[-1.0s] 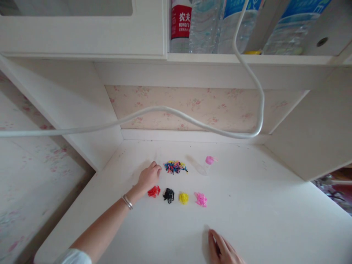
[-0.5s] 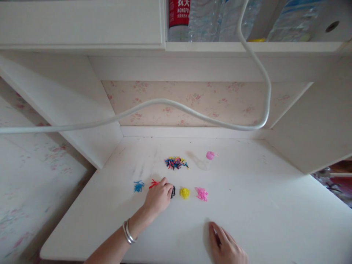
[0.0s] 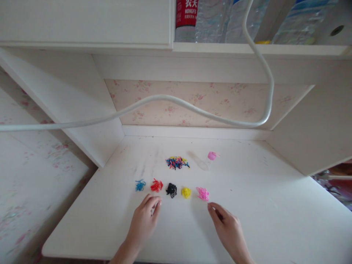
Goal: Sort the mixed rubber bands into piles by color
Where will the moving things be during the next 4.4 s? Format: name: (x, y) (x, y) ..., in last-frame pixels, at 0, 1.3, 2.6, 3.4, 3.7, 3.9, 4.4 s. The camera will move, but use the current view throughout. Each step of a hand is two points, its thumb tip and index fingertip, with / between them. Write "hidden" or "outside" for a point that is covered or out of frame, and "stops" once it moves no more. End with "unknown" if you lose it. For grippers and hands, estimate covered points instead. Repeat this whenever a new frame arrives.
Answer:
left hand: (160, 203)/(163, 201) (138, 218)/(141, 214) (180, 184)/(180, 186) (188, 166)/(186, 168) (190, 166)/(186, 166) (188, 165)/(186, 166) (183, 164)/(182, 166)
right hand: (210, 207)/(206, 207) (187, 168)/(185, 169) (220, 219)/(218, 217) (219, 216)/(215, 215) stops

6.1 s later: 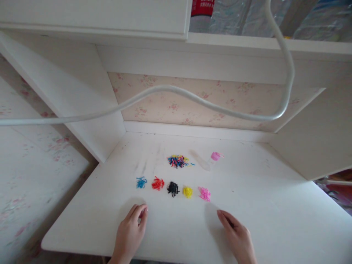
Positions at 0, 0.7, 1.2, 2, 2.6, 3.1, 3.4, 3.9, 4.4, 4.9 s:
yellow rubber band: hidden hidden hidden hidden hidden hidden hidden hidden (190, 157) (191, 185)
left hand: (146, 210)/(148, 208) (139, 214)/(141, 211) (140, 215)/(142, 212) (150, 202)/(152, 201) (186, 163)/(186, 164) unknown
right hand: (218, 213)/(215, 212) (189, 169)/(191, 167) (191, 181)/(189, 185) (214, 208)/(210, 208) (218, 221)/(214, 216) stops

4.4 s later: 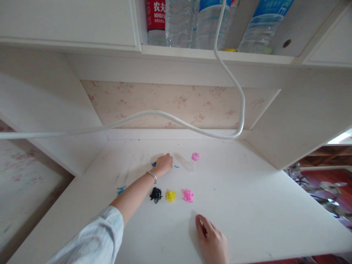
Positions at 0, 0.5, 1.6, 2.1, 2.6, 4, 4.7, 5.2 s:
yellow rubber band: (173, 161) (172, 189) hidden hidden hidden hidden hidden hidden
left hand: (173, 164)/(171, 160) (170, 187)/(170, 191) (117, 231)/(119, 226) (116, 235)/(120, 229) (116, 235)/(120, 230) (127, 223)/(131, 221) (155, 170)/(154, 172) (150, 167)/(150, 168)
right hand: (199, 221)/(195, 218) (197, 223)/(194, 219) (181, 199)/(180, 200) (168, 163)/(166, 163) (169, 164)/(169, 167) (185, 212)/(184, 210) (192, 225)/(189, 222) (191, 224)/(189, 221)

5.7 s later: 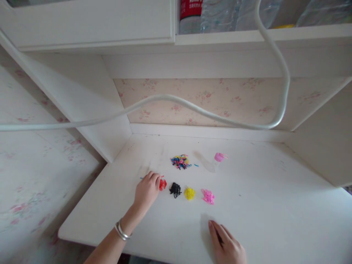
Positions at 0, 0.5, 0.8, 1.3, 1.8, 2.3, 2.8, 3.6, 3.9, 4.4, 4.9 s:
left hand: (159, 178)/(161, 178) (154, 188)/(157, 187) (144, 204)/(146, 200) (139, 212)/(143, 201) stops
right hand: (211, 229)/(208, 224) (210, 228)/(208, 224) (211, 221)/(208, 220) (189, 173)/(188, 171) (185, 167)/(184, 166) (187, 165)/(185, 166) (189, 165)/(189, 165) (188, 166)/(189, 167) (191, 166)/(192, 168) (192, 166)/(193, 166) (188, 171)/(187, 170)

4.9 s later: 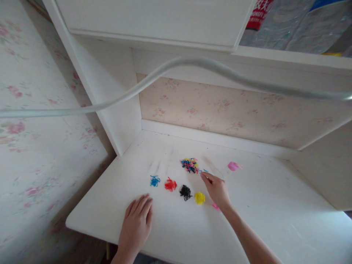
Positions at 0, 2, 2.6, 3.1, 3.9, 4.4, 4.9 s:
left hand: (151, 210)/(154, 201) (185, 162)/(184, 163) (183, 161)/(183, 163) (183, 161)/(183, 162) (180, 160)/(181, 161) (180, 160)/(182, 160) (174, 160)/(175, 160)
right hand: (203, 175)/(200, 175) (230, 239)/(225, 231) stops

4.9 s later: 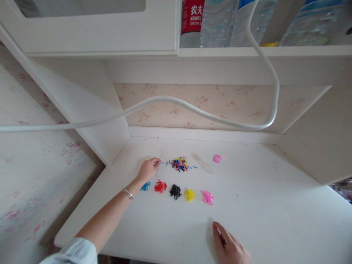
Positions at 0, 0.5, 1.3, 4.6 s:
blue rubber band: (162, 163) (144, 182) hidden hidden
left hand: (160, 162)/(162, 162) (142, 183)/(144, 183) (126, 214)/(128, 209) (162, 170)/(162, 171)
right hand: (217, 231)/(213, 224) (216, 231)/(213, 224) (193, 173)/(196, 168) (215, 237)/(212, 228)

